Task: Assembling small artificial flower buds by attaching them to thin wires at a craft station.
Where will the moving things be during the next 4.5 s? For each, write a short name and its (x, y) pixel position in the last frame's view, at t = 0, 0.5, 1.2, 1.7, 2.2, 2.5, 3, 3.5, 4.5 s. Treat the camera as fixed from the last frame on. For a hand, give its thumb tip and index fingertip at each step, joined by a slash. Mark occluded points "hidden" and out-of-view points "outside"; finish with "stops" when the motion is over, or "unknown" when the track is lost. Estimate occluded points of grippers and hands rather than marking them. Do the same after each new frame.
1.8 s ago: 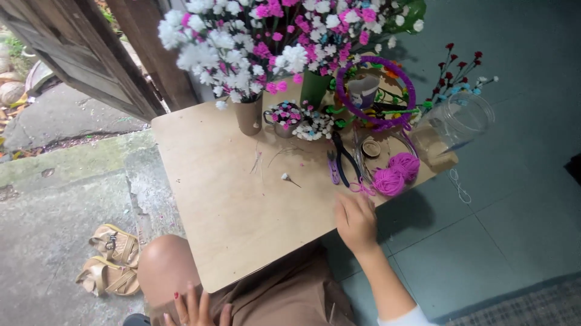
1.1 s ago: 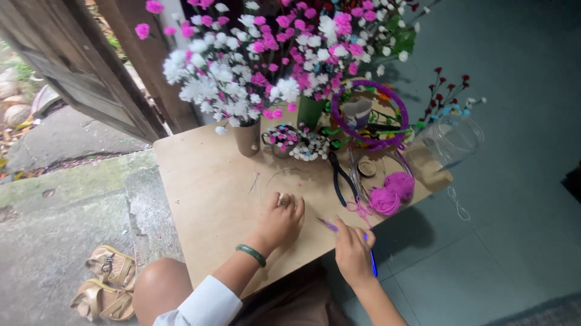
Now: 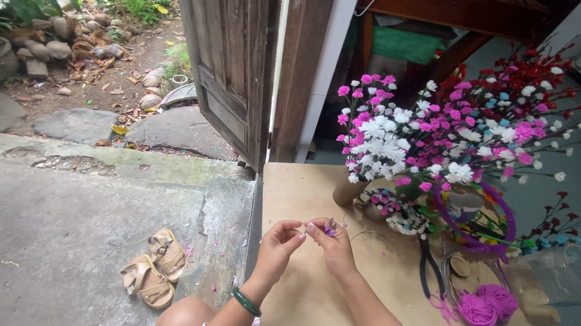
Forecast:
small white flower bud on a short stem: (306, 230) (297, 216) (305, 223) (300, 225) (298, 225) (293, 221) (296, 225) (297, 227) (299, 230)
small purple thread snips: (330, 229) (322, 239) (318, 240) (319, 242) (319, 243) (325, 238) (310, 228) (305, 233) (311, 232)
left hand: (304, 236)/(301, 225) (297, 225)/(296, 220) (304, 230)/(304, 226) (291, 221)/(292, 212) (298, 228)/(301, 228) (294, 226)/(296, 224) (298, 227)/(299, 229) (299, 228)/(298, 230) (301, 231)/(300, 231)
right hand: (308, 227)/(306, 228) (302, 236)/(301, 230) (304, 236)/(302, 239) (301, 239)/(302, 243) (301, 238)/(297, 238) (312, 229)/(299, 230) (310, 230)/(307, 233) (307, 236)/(307, 239) (311, 236)/(305, 234)

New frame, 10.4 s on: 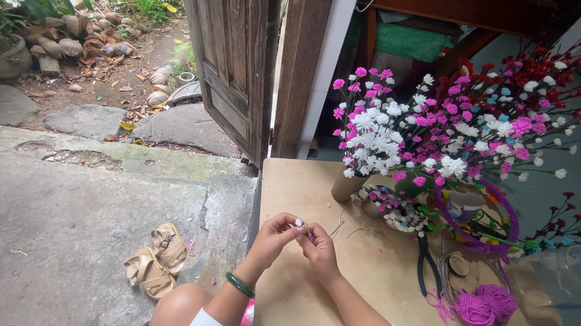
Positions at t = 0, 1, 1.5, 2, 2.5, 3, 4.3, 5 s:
left hand: (302, 230)/(299, 226) (297, 227)/(296, 228) (296, 230)/(295, 234) (297, 230)/(296, 233) (300, 227)/(303, 223) (297, 227)/(298, 225) (296, 231)/(295, 232) (292, 217)/(294, 204)

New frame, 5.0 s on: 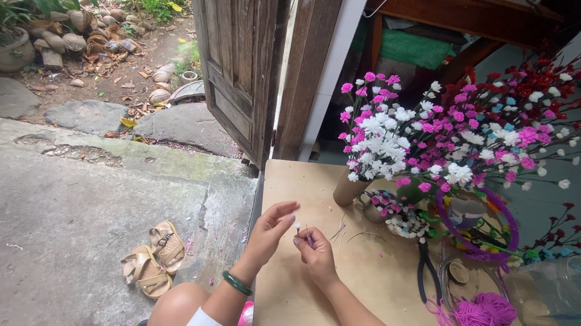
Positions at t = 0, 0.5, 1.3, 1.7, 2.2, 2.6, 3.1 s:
left hand: (294, 219)/(297, 206) (299, 229)/(300, 227) (298, 232)/(298, 234) (296, 235)/(296, 238) (296, 232)/(297, 233) (302, 235)/(302, 230) (300, 231)/(301, 229)

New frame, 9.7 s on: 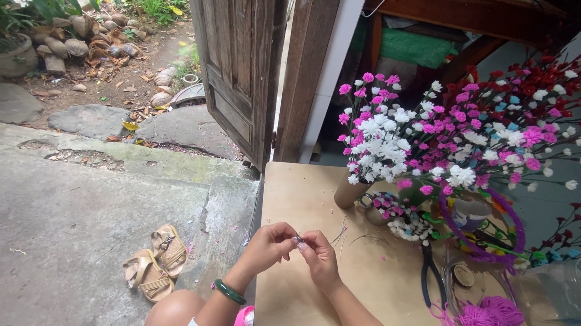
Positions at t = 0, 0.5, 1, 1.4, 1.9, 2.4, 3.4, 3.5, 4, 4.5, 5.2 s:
small purple thread snips: (300, 241) (310, 242) (311, 241) (313, 240) (307, 234) (299, 239) (298, 245) (298, 245) (314, 236) (311, 242) (311, 242)
left hand: (295, 242)/(296, 244) (299, 235)/(298, 237) (299, 230)/(299, 213) (301, 233)/(301, 231) (295, 234)/(296, 232) (295, 241)/(296, 243) (290, 246)/(291, 249) (290, 246)/(290, 250) (298, 232)/(295, 218) (295, 215)/(289, 201) (278, 210)/(298, 218)
right hand: (301, 244)/(300, 244) (302, 245)/(302, 240) (298, 242)/(303, 249) (300, 240)/(301, 243) (308, 240)/(307, 239) (301, 244)/(300, 244) (298, 249)/(297, 247) (299, 248)/(297, 248) (312, 237)/(298, 232) (296, 246)/(303, 252) (297, 246)/(305, 252)

